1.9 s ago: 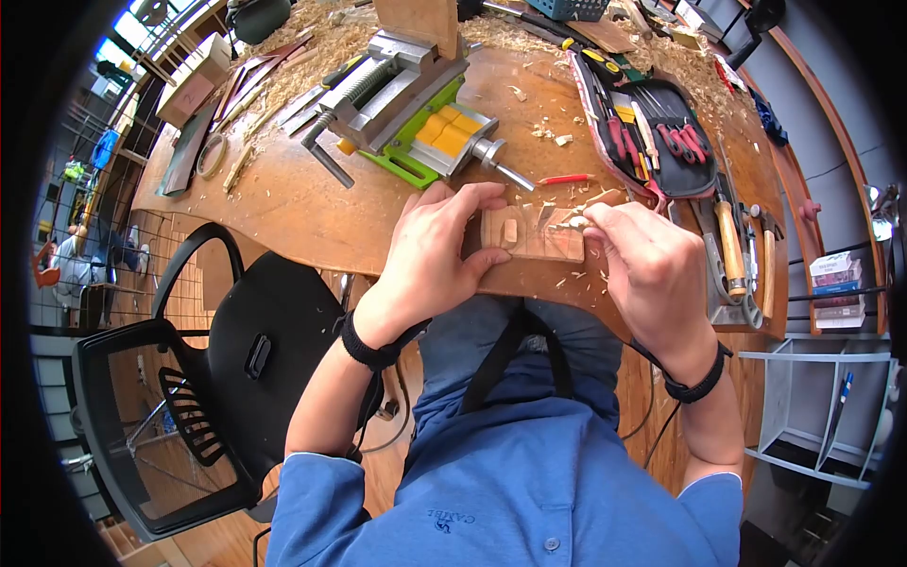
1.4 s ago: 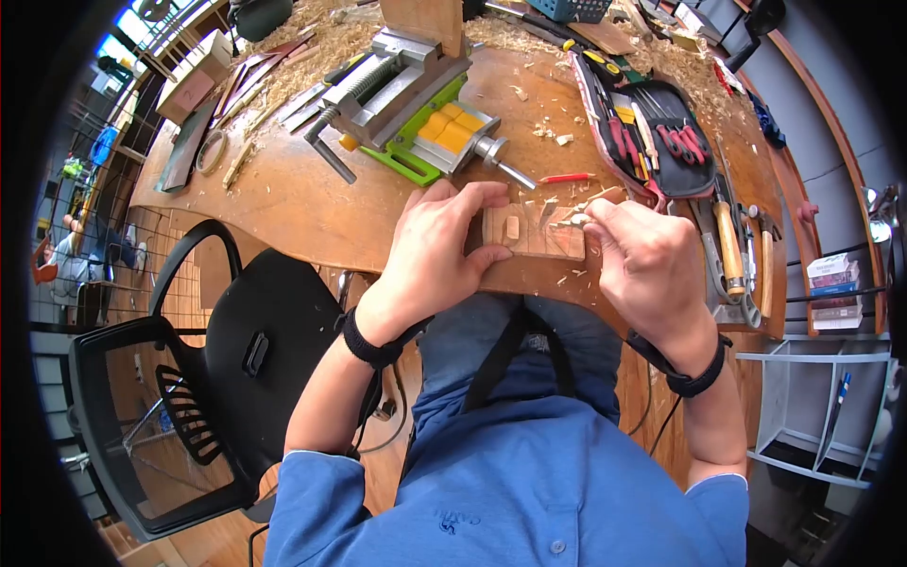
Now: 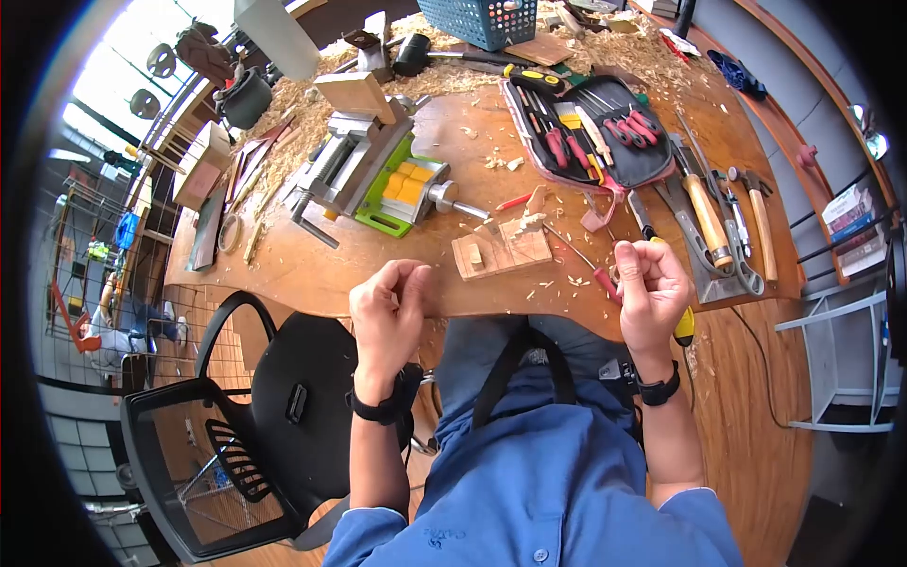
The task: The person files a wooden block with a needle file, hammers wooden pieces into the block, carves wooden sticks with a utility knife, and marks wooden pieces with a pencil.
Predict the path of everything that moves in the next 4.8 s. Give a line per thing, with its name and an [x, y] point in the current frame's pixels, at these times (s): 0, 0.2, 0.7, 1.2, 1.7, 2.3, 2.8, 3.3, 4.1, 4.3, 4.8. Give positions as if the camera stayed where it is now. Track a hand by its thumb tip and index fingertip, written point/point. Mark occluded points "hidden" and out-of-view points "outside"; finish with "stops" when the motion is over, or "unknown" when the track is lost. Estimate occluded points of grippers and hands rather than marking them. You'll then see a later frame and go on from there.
wooden block with upright pegs: [502, 249] [502, 249] [502, 249] [502, 249] [502, 249] [502, 249] [503, 252] [501, 254] [494, 264] [494, 264] [512, 268]
red pencil: [514, 201] [514, 201] [514, 201] [514, 201] [514, 201] [514, 201] [514, 201] [514, 201] [531, 210] [554, 198] [582, 284]
left hand: [422, 267]/[421, 275] [398, 262]/[403, 280] [402, 263]/[416, 284] [426, 270]/[419, 288] [425, 280]/[416, 292] [451, 287]/[438, 263] [466, 289]/[451, 247] [465, 294]/[447, 246] [460, 303]/[445, 245] [460, 304]/[445, 245] [472, 308]/[458, 250]
right hand: [620, 244]/[622, 257] [618, 245]/[619, 259] [618, 245]/[620, 258] [616, 247]/[620, 260] [617, 248]/[619, 259] [619, 247]/[620, 259] [627, 251]/[627, 259] [583, 223]/[568, 214] [552, 212]/[547, 207] [570, 208]/[560, 190] [575, 288]/[579, 279]

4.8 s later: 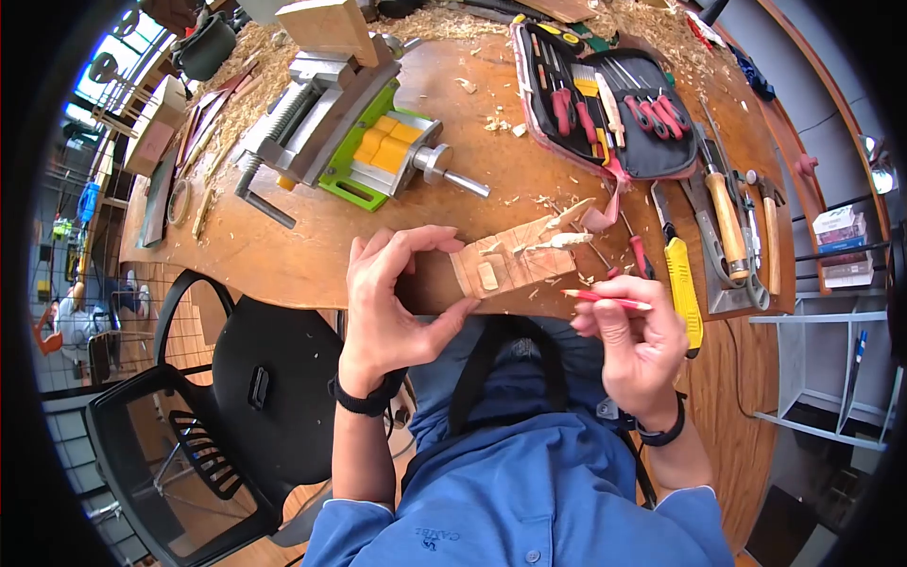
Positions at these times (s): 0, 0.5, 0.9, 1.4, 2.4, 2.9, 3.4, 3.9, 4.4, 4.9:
wooden block with upright pegs: [513, 259] [510, 261] [513, 263] [514, 263] [517, 263] [517, 262] [517, 256] [500, 256] [380, 37] [358, 43]
red pencil: [607, 298] [564, 285] [565, 286] [556, 294] [571, 291] [572, 296] [615, 328] [629, 329] [623, 326] hidden
left hand: [463, 307]/[449, 236] [471, 305]/[453, 239] [473, 305]/[454, 240] [478, 305]/[456, 240] [478, 306]/[459, 248] [477, 307]/[462, 243] [469, 295]/[452, 224] [450, 302]/[400, 207] [294, 99]/[253, 56] [275, 109]/[237, 62]
right hand: [597, 301]/[600, 288] [547, 289]/[554, 275] [541, 288]/[550, 278] [542, 293]/[554, 286] [554, 289]/[560, 279] [556, 293]/[561, 286] [601, 328]/[604, 316] [616, 321]/[615, 317] [607, 307]/[600, 308] [685, 262]/[682, 248]

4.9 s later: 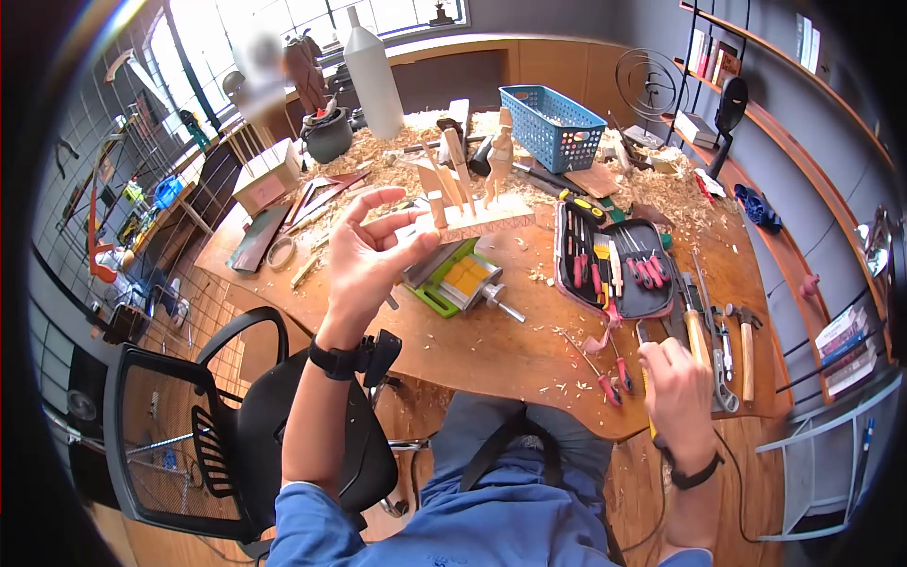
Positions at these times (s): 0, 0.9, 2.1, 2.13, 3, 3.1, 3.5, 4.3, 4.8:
wooden block with upright pegs: [475, 217] [521, 299] [543, 295] [539, 294] [513, 266] [528, 258] [517, 289] [510, 272] [507, 273]
metal vise with green base: [446, 266] [446, 266] [417, 256] [412, 256] [388, 259] stops
left hand: [430, 239]/[403, 195] [478, 320]/[452, 247] [404, 272]/[359, 238] [400, 273]/[353, 240] [459, 358]/[444, 366] [459, 360]/[445, 368] [464, 361]/[452, 367] stops
right hand: [646, 366]/[643, 356] [552, 329]/[548, 275] [568, 330]/[568, 286] [564, 328]/[565, 285] [532, 295]/[540, 263] [545, 288]/[553, 254] [539, 311]/[546, 276] [530, 291]/[544, 253] [524, 341]/[521, 321]

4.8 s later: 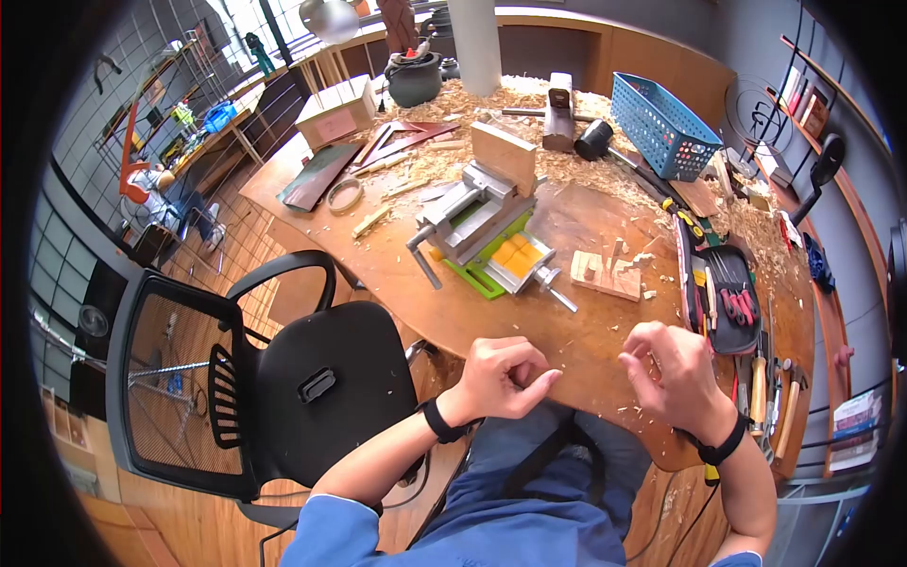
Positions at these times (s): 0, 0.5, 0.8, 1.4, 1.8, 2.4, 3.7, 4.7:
flat wooden stick: [405, 187] [405, 187] [405, 187] [404, 179] [437, 141] [632, 354] [589, 356] [583, 335]
left hand: [554, 373]/[542, 371] [431, 313]/[427, 332] [383, 209]/[379, 208] [395, 184]/[391, 183] [442, 173]/[445, 168] [625, 364]/[631, 353] [585, 357]/[586, 345] [575, 346]/[578, 342]
right hand: [629, 361]/[636, 342] [639, 366]/[646, 363] [635, 339]/[638, 337] [642, 343]/[644, 338] [648, 331]/[646, 326] [652, 355]/[653, 333] [740, 214]/[739, 220] [736, 221]/[733, 211]

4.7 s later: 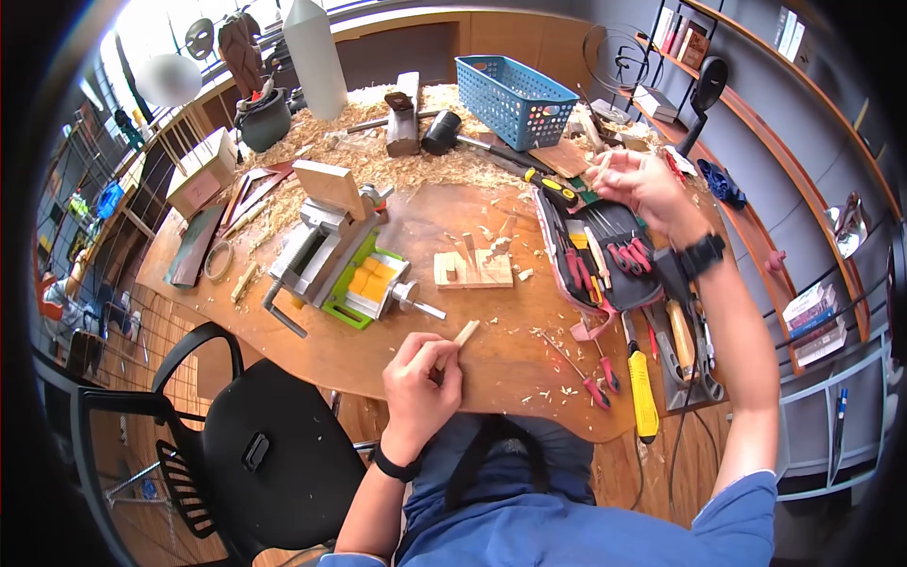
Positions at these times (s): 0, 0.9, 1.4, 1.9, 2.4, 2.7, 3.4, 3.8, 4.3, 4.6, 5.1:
thin short wooden sliver: [595, 176] [513, 366] [509, 357] [493, 362] [472, 344] [504, 332] [539, 375] [509, 369] [474, 353] [449, 343] [449, 343]
thick wooden dowel: [597, 257] [597, 257] [597, 257] [597, 257] [597, 257] [597, 257] [597, 257] [597, 257] [597, 257] [596, 253] [525, 357]
left hand: [453, 353]/[454, 348] [503, 370]/[511, 354] [500, 367]/[507, 354] [485, 360]/[491, 351] [474, 355]/[469, 334] [502, 343]/[495, 321] [523, 389]/[520, 375] [499, 377]/[503, 369] [463, 358]/[466, 357] [444, 348]/[446, 345] [521, 371]/[533, 346]
right hand: [603, 173]/[598, 163] [520, 376]/[516, 367] [520, 376]/[522, 364] [550, 381]/[547, 370] [559, 444]/[563, 426] [583, 464]/[572, 432] [549, 385]/[547, 368] [582, 384]/[578, 361] [610, 277]/[599, 265] [611, 277]/[607, 274] [551, 395]/[557, 383]

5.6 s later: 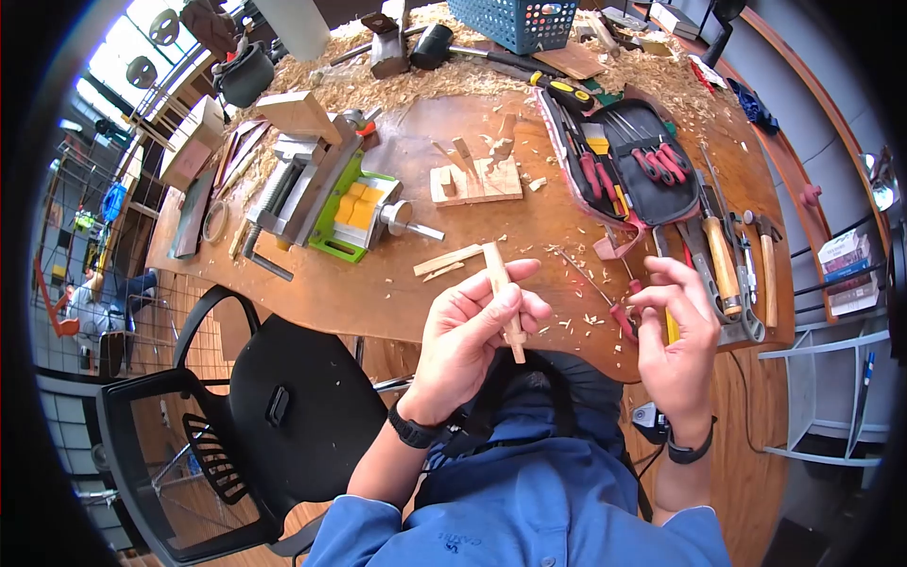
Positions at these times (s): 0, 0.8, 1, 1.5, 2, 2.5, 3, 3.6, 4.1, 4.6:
thick wooden dowel: [505, 301] [504, 293] [522, 295] [526, 301] [519, 310] [511, 310] stops
yellow utility knife: [669, 309] [677, 317] [612, 335] [572, 320] [567, 320] stops
left hand: [506, 288]/[528, 264] [522, 302]/[535, 266] [529, 314]/[546, 272] [528, 317]/[543, 286] [530, 328]/[540, 291] [534, 316]/[524, 318] [529, 314]/[523, 309] [540, 331]/[526, 296] [540, 324]/[522, 315] [538, 322]/[525, 306]
right hand: [643, 307]/[642, 300] [674, 334]/[684, 276] [606, 357]/[615, 289] [553, 348]/[572, 282] [550, 344]/[564, 285] [542, 345]/[558, 288] [545, 341]/[567, 285] [540, 346]/[563, 291] [542, 350]/[560, 293] [543, 341]/[566, 287]

